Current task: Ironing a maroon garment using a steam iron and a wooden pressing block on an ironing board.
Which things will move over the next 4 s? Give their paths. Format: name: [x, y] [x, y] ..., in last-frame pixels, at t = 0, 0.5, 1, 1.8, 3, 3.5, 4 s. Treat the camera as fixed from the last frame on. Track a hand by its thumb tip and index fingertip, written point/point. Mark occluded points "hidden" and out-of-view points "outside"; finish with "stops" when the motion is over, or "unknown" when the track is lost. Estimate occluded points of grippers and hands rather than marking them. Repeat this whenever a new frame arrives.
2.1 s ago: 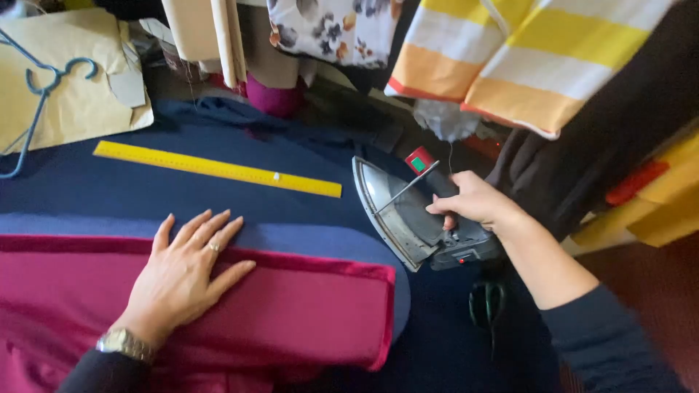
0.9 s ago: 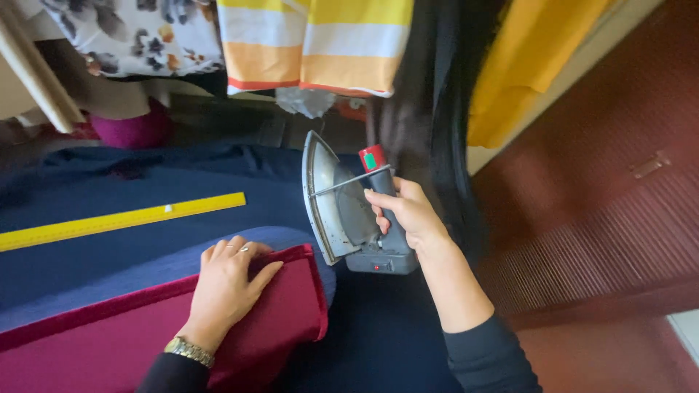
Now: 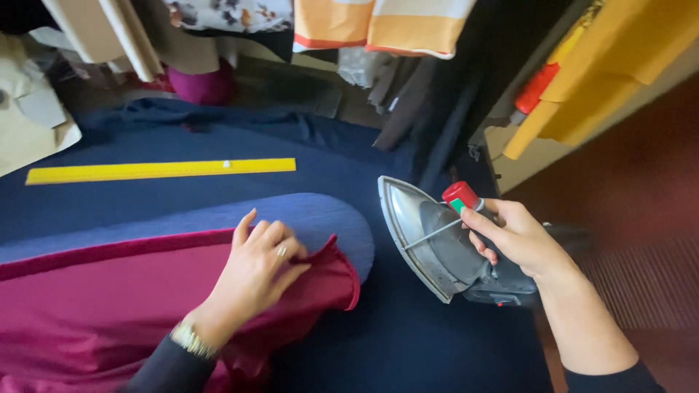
grey steam iron with red-tipped handle: [450, 245] [323, 229] [340, 246] [236, 220] [344, 252] [261, 217] [270, 216]
maroon velvet garment: [169, 311] [117, 346] [122, 350] stops
left hand: [306, 266]/[303, 259] [229, 349]/[239, 342] [128, 290]/[126, 267] [107, 255]/[106, 241] [113, 253]/[110, 242] [111, 255]/[107, 242] [108, 256]/[106, 242]
right hand: [461, 213]/[465, 231] [292, 204]/[334, 208] [308, 221]/[358, 226] [193, 180]/[252, 192] [327, 235]/[353, 225] [223, 199]/[265, 183] [237, 196]/[268, 173]

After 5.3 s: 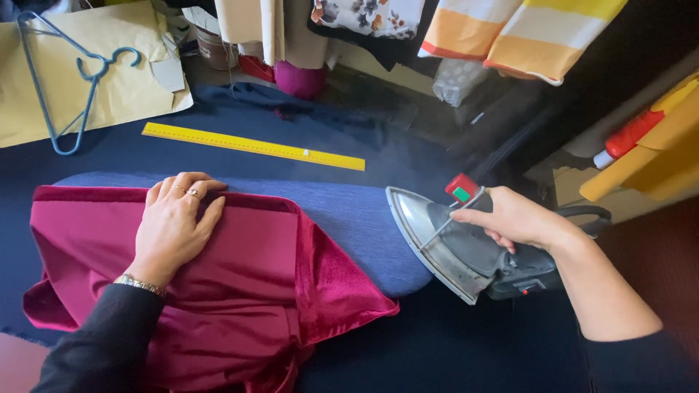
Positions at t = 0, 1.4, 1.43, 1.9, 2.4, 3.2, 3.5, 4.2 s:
grey steam iron with red-tipped handle: [461, 242] [338, 188] [339, 189] [372, 205] [423, 223] [478, 252] [450, 242] [348, 194]
right hand: [456, 217]/[474, 224] [314, 162]/[348, 161] [315, 163]/[349, 160] [351, 178]/[384, 164] [410, 192]/[433, 193] [470, 222]/[498, 237] [446, 216]/[469, 229] [320, 168]/[363, 171]

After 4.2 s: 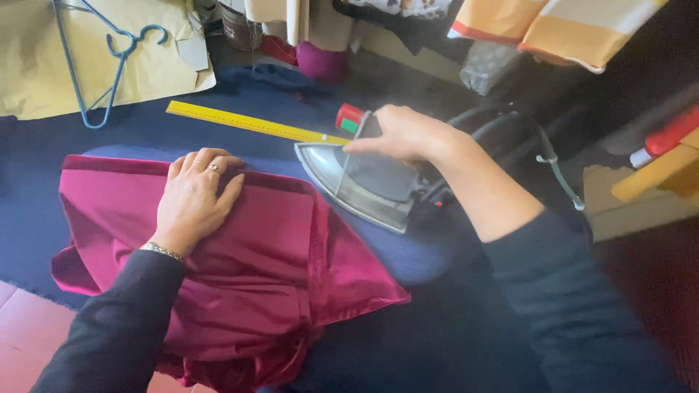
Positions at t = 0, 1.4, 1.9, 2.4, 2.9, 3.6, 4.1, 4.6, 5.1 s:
grey steam iron with red-tipped handle: [367, 178] [435, 218] [454, 210] [418, 198] [361, 177] [366, 178] [430, 204] [490, 242] [464, 239]
right hand: [340, 150]/[384, 156] [420, 187]/[448, 193] [442, 176]/[474, 188] [406, 152]/[435, 162] [334, 137]/[377, 150] [340, 137]/[378, 151] [414, 161]/[449, 172] [490, 199]/[515, 229] [458, 211]/[480, 224]

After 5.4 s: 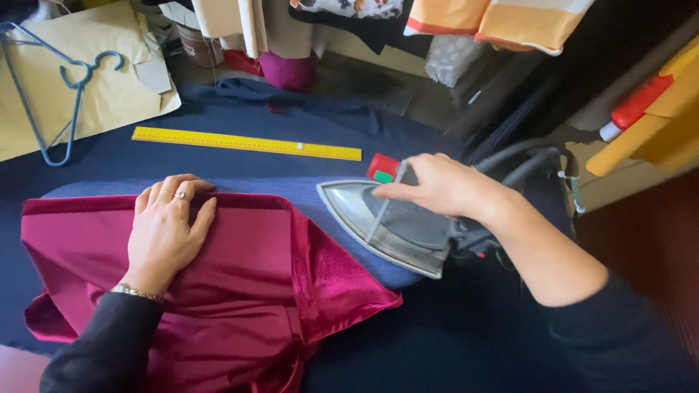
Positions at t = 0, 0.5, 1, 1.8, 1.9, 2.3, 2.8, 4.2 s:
grey steam iron with red-tipped handle: [396, 223] [342, 184] [371, 196] [430, 215] [431, 215] [448, 224] [506, 263] [525, 258]
maroon velvet garment: [197, 291] [197, 291] [197, 291] [188, 291] [188, 291] [200, 289] [238, 271] [238, 272]
left hand: [213, 201]/[210, 189] [211, 201]/[210, 188] [211, 202]/[210, 189] [300, 311]/[289, 306] [305, 313]/[295, 315] [354, 280]/[325, 304] [412, 215]/[409, 208] [450, 281]/[438, 275]
right hand: [372, 194]/[416, 198] [305, 150]/[356, 161] [340, 165]/[388, 173] [417, 175]/[466, 202] [418, 176]/[467, 203] [437, 184]/[483, 209] [514, 227]/[523, 254] [540, 230]/[547, 254]

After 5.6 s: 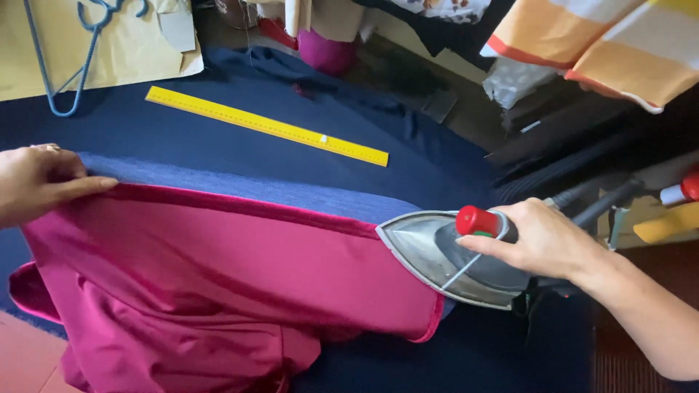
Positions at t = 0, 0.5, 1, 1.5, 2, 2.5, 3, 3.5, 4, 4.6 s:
grey steam iron with red-tipped handle: [464, 257] [464, 255] [433, 243] [371, 234] [279, 219] [211, 202] [382, 240] [486, 271] [449, 268] [282, 232]
left hand: [115, 182]/[68, 199] [348, 265]/[349, 223] [319, 251]/[316, 213] [238, 233]/[233, 201] [127, 215]/[125, 186] [67, 198]/[69, 179] [71, 196]/[71, 181] [95, 207]/[96, 185] [151, 232]/[149, 194] [99, 223]/[111, 190]
right hand: [461, 242]/[502, 252] [464, 237]/[515, 240] [428, 225]/[481, 230] [363, 208]/[405, 218] [252, 190]/[300, 197] [140, 175]/[224, 163] [359, 213]/[413, 220] [488, 240]/[536, 259] [445, 242]/[501, 250] [266, 199]/[320, 202]

